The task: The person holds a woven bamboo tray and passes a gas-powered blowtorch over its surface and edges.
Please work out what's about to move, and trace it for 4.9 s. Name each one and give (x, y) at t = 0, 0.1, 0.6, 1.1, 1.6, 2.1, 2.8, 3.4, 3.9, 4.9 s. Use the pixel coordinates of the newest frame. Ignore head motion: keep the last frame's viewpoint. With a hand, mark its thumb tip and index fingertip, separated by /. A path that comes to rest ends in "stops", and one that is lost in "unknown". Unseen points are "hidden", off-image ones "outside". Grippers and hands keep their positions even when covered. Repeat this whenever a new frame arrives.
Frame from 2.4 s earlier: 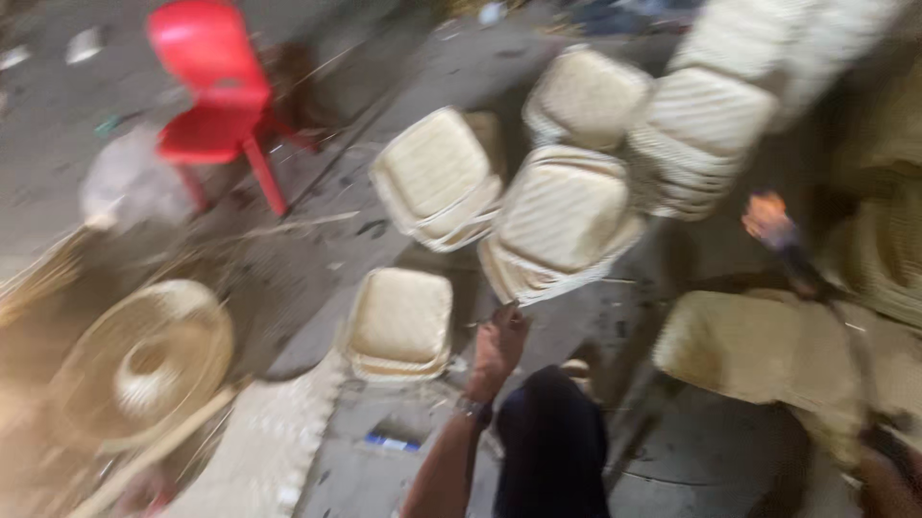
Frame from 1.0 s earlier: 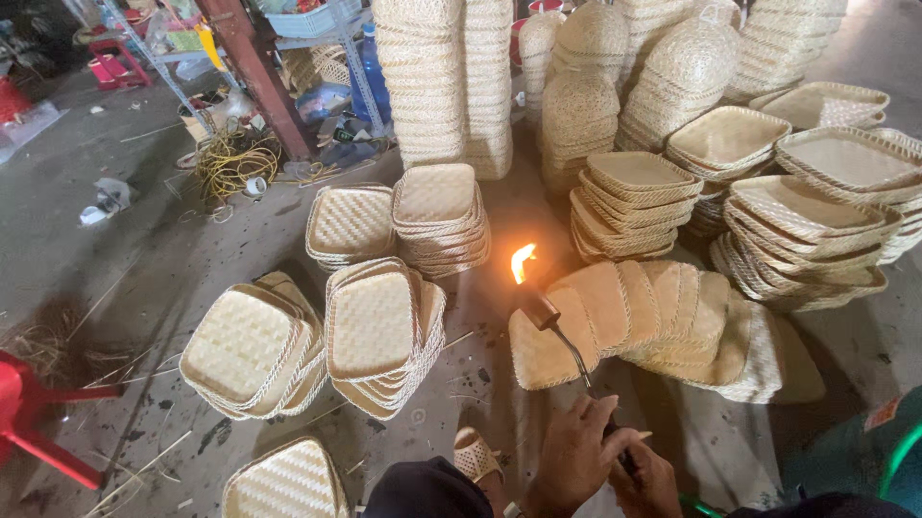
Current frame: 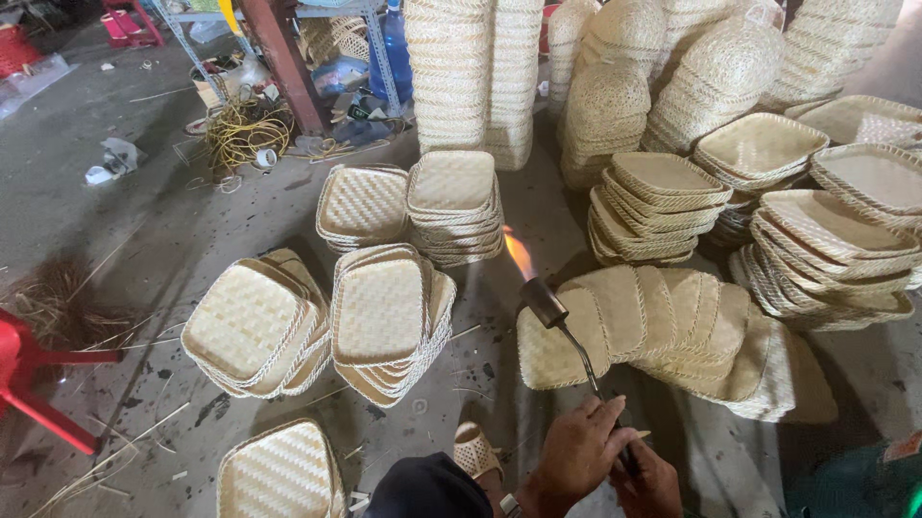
gas blowtorch: (583, 360) (581, 356) (566, 351) (549, 354) (545, 355) (544, 354) (494, 374) (475, 350) (486, 344) (603, 363)
square woven bamboo tray: (379, 309) (379, 309) (379, 309) (379, 309) (379, 309) (379, 309) (379, 309) (379, 309) (377, 317) (453, 255)
left hand: (634, 434)/(620, 396) (631, 434)/(614, 393) (506, 354)/(500, 354) (593, 419)/(581, 394) (589, 418)/(577, 394) (588, 417)/(575, 394) (566, 387)/(550, 363) (364, 345)/(355, 342) (406, 357)/(406, 365) (413, 328)/(403, 324)
right hand: (609, 460)/(618, 439) (608, 457)/(617, 443) (587, 427)/(598, 411) (582, 441)/(589, 431) (578, 441)/(586, 426) (578, 441)/(586, 427) (523, 412)/(528, 404) (499, 375)/(510, 372) (514, 377)/(522, 373) (636, 427)/(636, 399)

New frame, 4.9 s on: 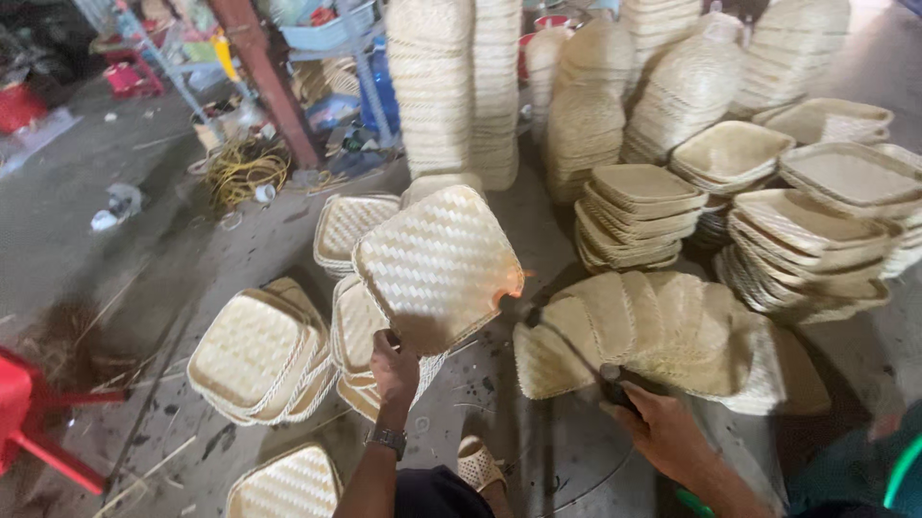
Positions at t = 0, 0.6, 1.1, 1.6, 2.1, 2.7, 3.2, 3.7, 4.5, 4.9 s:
gas blowtorch: (579, 355) (641, 370) (661, 357) (674, 361) (682, 326) (677, 327) (664, 335) (681, 371) (695, 277) (690, 288)
square woven bamboo tray: (438, 268) (487, 271) (505, 291) (512, 302) (524, 321) (559, 330) (564, 322) (528, 303) (591, 357) (623, 418)
left hand: (405, 338)/(395, 334) (433, 336)/(428, 326) (429, 334)/(430, 324) (439, 326)/(435, 329) (449, 337)/(447, 338) (490, 362)/(482, 358) (506, 372)/(495, 368) (502, 374)/(494, 378) (552, 425)/(547, 404) (507, 383)/(507, 363)
right hand: (612, 411)/(612, 387) (689, 430)/(694, 420) (710, 413)/(711, 401) (716, 409)/(718, 403) (721, 379)/(724, 387) (703, 388)/(705, 383) (686, 401)/(680, 393) (708, 460)/(705, 449) (666, 356)/(678, 360) (683, 365)/(705, 370)

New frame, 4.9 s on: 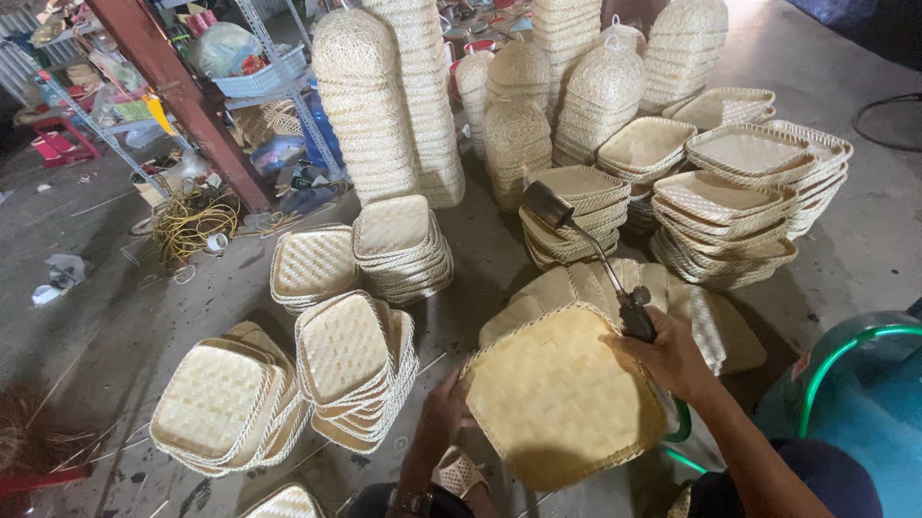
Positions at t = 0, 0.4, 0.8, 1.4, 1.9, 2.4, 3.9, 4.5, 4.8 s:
gas blowtorch: (608, 270) (584, 336) (550, 385) (568, 374) (584, 340) (600, 323) (565, 294) (567, 344) (574, 351)
square woven bamboo tray: (565, 396) (501, 350) (449, 308) (419, 299) (433, 303) (450, 311) (532, 419) (543, 416) (472, 355)
left hand: (466, 386)/(466, 367) (436, 380)/(448, 377) (402, 374)/(407, 363) (370, 375)/(374, 366) (375, 372)/(382, 363) (387, 371)/(390, 361) (454, 364)/(453, 347) (530, 394)/(531, 401) (443, 372)/(452, 362)
right hand: (613, 340)/(632, 341) (621, 382)/(621, 371) (604, 433)/(602, 421) (612, 420)/(617, 407) (628, 379)/(633, 370) (638, 361)/(642, 362) (579, 368)/(599, 358) (581, 413)/(589, 407) (609, 400)/(608, 398)

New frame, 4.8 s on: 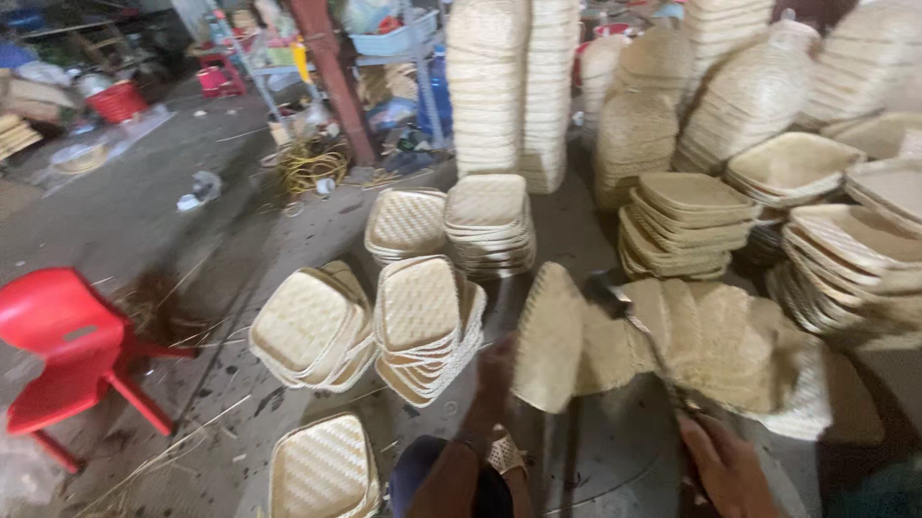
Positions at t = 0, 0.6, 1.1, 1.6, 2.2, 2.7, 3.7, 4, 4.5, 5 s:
gas blowtorch: (660, 363) (645, 352) (641, 361) (649, 374) (634, 387) (682, 372) (686, 381) (700, 362) (684, 404) (668, 396)
square woven bamboo tray: (547, 338) (526, 328) (529, 322) (530, 316) (533, 316) (520, 315) (498, 299) (501, 301) (497, 293) (511, 293)
left hand: (515, 346)/(526, 340) (468, 330)/(473, 338) (458, 327)/(467, 330) (456, 328)/(460, 326) (458, 327)/(465, 328) (438, 326)/(447, 331) (420, 328)/(430, 316) (421, 324)/(429, 314) (419, 327)/(428, 320) (436, 326)/(436, 326)
right hand: (688, 423)/(686, 421) (679, 403)/(673, 418) (683, 413)/(674, 425) (689, 421)/(684, 429) (677, 428)/(669, 425) (717, 419)/(711, 442) (740, 419)/(749, 458) (741, 399)/(747, 443) (742, 442)/(757, 484) (715, 430)/(711, 442)

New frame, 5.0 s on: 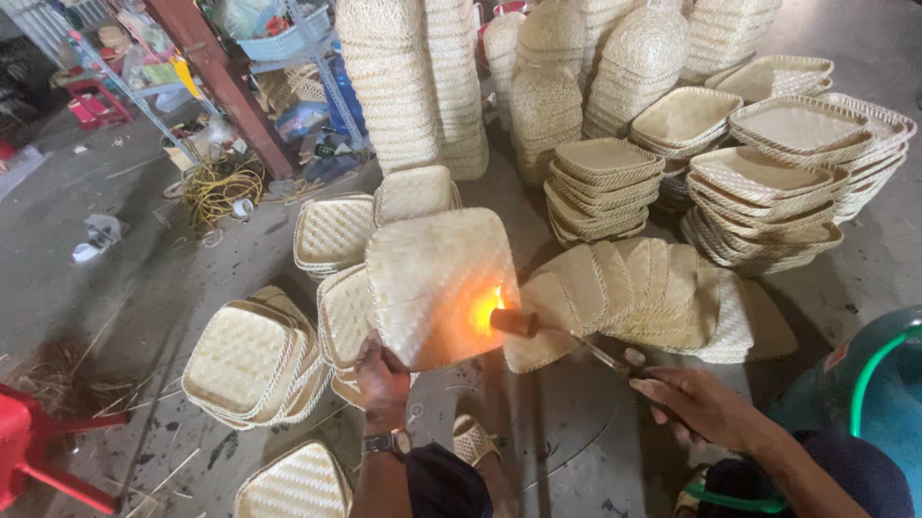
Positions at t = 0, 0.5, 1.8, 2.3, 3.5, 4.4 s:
gas blowtorch: (601, 355) (623, 325) (575, 342) (566, 359) (560, 346) (525, 352)
square woven bamboo tray: (442, 288) (449, 293) (482, 294) (445, 279) (450, 271) (414, 292)
left hand: (373, 337)/(372, 338) (372, 331)/(375, 333) (435, 338)/(447, 341) (416, 339)/(425, 343) (399, 337)/(413, 328) (356, 341)/(363, 338)
right hand: (644, 378)/(644, 388) (665, 352)/(667, 371) (611, 377)/(615, 392) (612, 392)/(608, 387) (609, 384)/(600, 364) (571, 368)/(568, 369)

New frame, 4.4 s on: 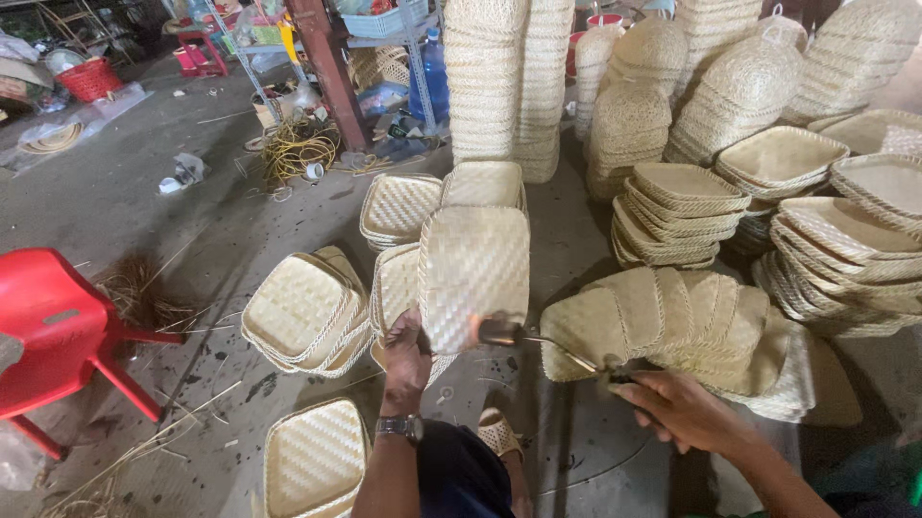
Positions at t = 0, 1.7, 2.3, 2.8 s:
gas blowtorch: (579, 360) (605, 287) (600, 335) (611, 345)
square woven bamboo tray: (474, 279) (300, 432) stops
left hand: (414, 313)/(421, 312) (444, 372)/(438, 360) (646, 389)/(628, 352) (662, 402)/(642, 372)
right hand: (626, 385)/(620, 387) (646, 358)/(649, 360) (626, 405)/(627, 400) (636, 429)/(640, 407)

